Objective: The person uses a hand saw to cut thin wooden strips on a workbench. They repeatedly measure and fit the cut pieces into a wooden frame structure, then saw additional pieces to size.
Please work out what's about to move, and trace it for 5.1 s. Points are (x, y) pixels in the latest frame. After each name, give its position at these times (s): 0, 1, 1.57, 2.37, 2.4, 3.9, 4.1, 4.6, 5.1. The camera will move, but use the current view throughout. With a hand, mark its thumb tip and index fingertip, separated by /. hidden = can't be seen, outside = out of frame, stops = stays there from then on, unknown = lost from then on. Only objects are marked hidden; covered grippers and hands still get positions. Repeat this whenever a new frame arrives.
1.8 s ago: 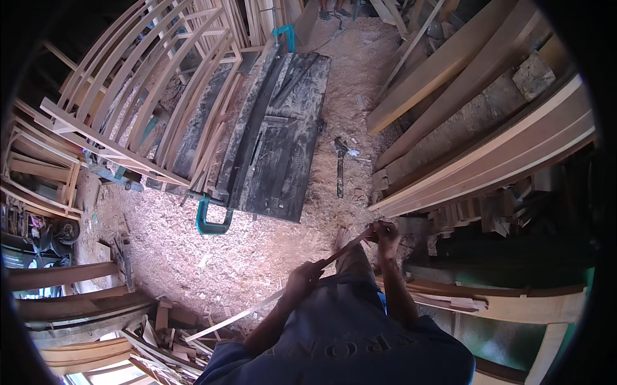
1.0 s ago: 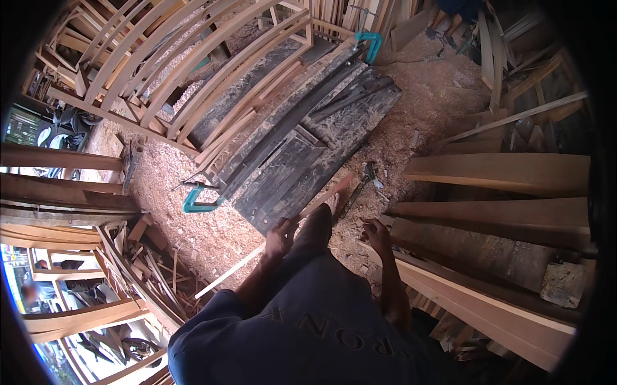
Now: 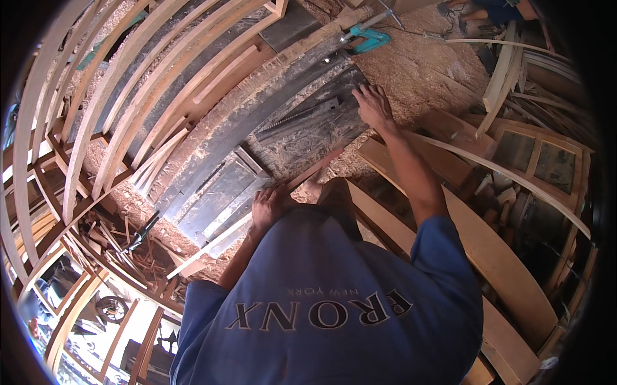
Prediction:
long thin wooden strip: (253, 215) (313, 161) (310, 158) (309, 166) (308, 166) (307, 163) stops
dark hand saw: (307, 115) (428, 99) (429, 103) (426, 106) (426, 106) (416, 95) (433, 113) (424, 105) (408, 94)
left hand: (289, 203)/(282, 186) (368, 121)/(367, 112) (374, 109)/(373, 100) (384, 111)/(381, 101) (384, 111)/(382, 100) (382, 107)/(378, 99) (383, 109)/(379, 100) (382, 110)/(379, 96) (374, 106)/(371, 96)
right hand: (363, 106)/(355, 88) (429, 135)/(428, 124) (438, 142)/(434, 118) (446, 153)/(439, 129) (446, 154)/(439, 130) (429, 133)/(424, 109) (446, 154)/(442, 131) (441, 152)/(437, 127) (419, 130)/(414, 109)

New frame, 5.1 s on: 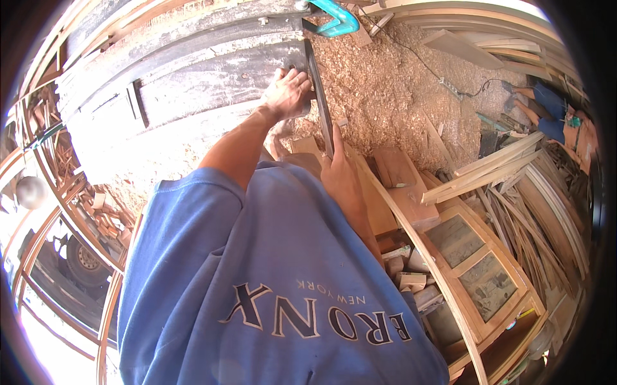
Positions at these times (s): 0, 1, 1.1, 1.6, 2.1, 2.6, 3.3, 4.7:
dark hand saw: (320, 98) (322, 105) (323, 106) (330, 130) (329, 126) (322, 104) (321, 107) (326, 118)
right hand: (327, 155)/(340, 127) (331, 175)/(344, 145) (332, 176)/(345, 144) (337, 191)/(349, 161) (337, 190)/(348, 157) (336, 183)/(347, 153) (333, 172)/(343, 143) (336, 180)/(346, 152)

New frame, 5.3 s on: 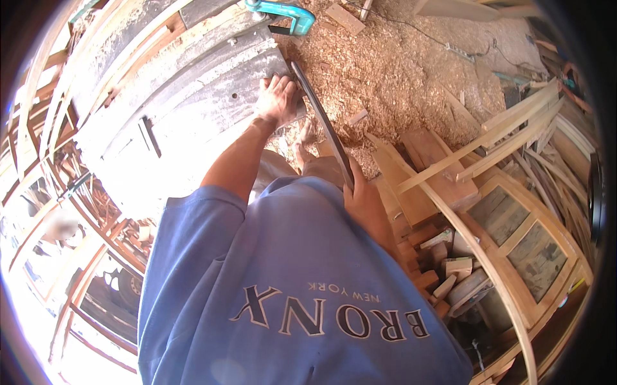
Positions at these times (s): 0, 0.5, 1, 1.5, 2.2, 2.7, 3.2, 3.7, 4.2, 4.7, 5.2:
long thin wooden strip: (193, 154) (193, 153) (188, 160) (166, 231) (165, 210) (179, 225) (95, 216) (40, 213) hidden hidden hidden
dark hand saw: (325, 123) (322, 112) (368, 127) (235, 108) (192, 109) stops
left hand: (298, 100)/(296, 93) (297, 98)/(295, 96) (307, 100)/(311, 84) (219, 176)/(206, 143) (206, 139)/(174, 111) (193, 136)/(176, 121) (110, 215)/(99, 208) (39, 244)/(34, 226) unknown
right hand: (341, 174)/(346, 144) (343, 177)/(349, 153) (367, 183)/(374, 171) (276, 135)/(276, 112) (186, 125)/(192, 122) (194, 114)/(197, 115) (121, 66)/(123, 69) (76, 67)/(85, 57) unknown

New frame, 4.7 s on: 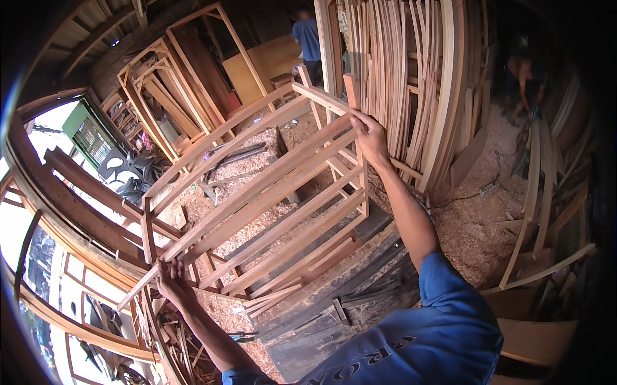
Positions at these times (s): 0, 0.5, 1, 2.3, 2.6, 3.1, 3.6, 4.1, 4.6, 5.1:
long thin wooden strip: (241, 195) (247, 187) (247, 187) (201, 230) (201, 289) (319, 361) (316, 350) (304, 352) (299, 353) (299, 353)
left hand: (158, 265)/(158, 258) (160, 257)/(163, 254) (160, 259)/(164, 255) (165, 251)/(176, 250) (170, 311)/(175, 302) (301, 383)/outside (303, 358)/(306, 361) (310, 356)/(319, 365) (309, 309)/(311, 310) (303, 318)/(303, 317)
right hand: (352, 119)/(351, 109) (356, 115)/(357, 98) (355, 122)/(345, 108) (376, 102)/(366, 96) (381, 132)/(370, 126) (391, 286)/(387, 280) (332, 281)/(329, 275) (294, 291)/(289, 284) (304, 281)/(305, 278) (315, 298)/(314, 289)

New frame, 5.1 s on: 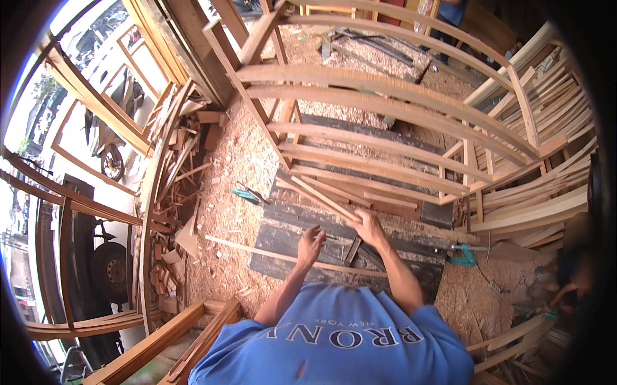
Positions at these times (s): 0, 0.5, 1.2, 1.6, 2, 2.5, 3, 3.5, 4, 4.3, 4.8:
short wooden stick: (314, 197) (338, 174) (305, 226) (288, 37) (270, 38) (271, 42) (272, 44) (270, 43) (266, 43) (267, 32) (267, 31)
short wooden stick: (325, 198) (443, 179) (231, 85) outside outside outside outside outside outside outside (529, 80)
left hand: (323, 230)/(321, 227) (339, 185)/(337, 175) (327, 210)/(319, 204) (253, 91)/(257, 83) (257, 80)/(240, 57) (258, 76)/(250, 55) (255, 76)/(250, 54) (256, 78)/(251, 54) (248, 79)/(247, 51) (245, 75)/(245, 48) (243, 75)/(243, 48)
right hand: (348, 223)/(354, 215) (373, 192)/(373, 189) (345, 152)/(368, 116) outside/(317, 5) (282, 10)/(296, 12) (278, 18)/(291, 19) (279, 16)/(287, 20) (273, 15)/(281, 21) (277, 2)/(294, 8) (468, 30)/(474, 24) (531, 111)/(531, 108)

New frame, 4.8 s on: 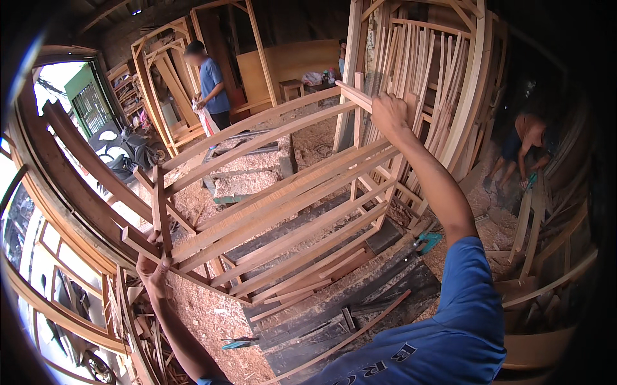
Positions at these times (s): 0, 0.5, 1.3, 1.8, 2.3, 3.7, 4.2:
short wooden stick: (359, 97) (364, 101) (370, 104) (365, 105) (368, 107) hidden hidden
left hand: (169, 258)/(154, 234) (168, 258)/(154, 234) (162, 257)/(151, 235) (175, 259)/(160, 235) (172, 252)/(162, 238) (320, 365)/(323, 369) (317, 354)/(317, 359)
right hand: (379, 107)/(378, 104) (388, 111)/(386, 111) (388, 116)/(386, 106) (391, 115)/(393, 100) (392, 107)/(396, 97) (424, 291)/(422, 286) (403, 297)/(398, 293)

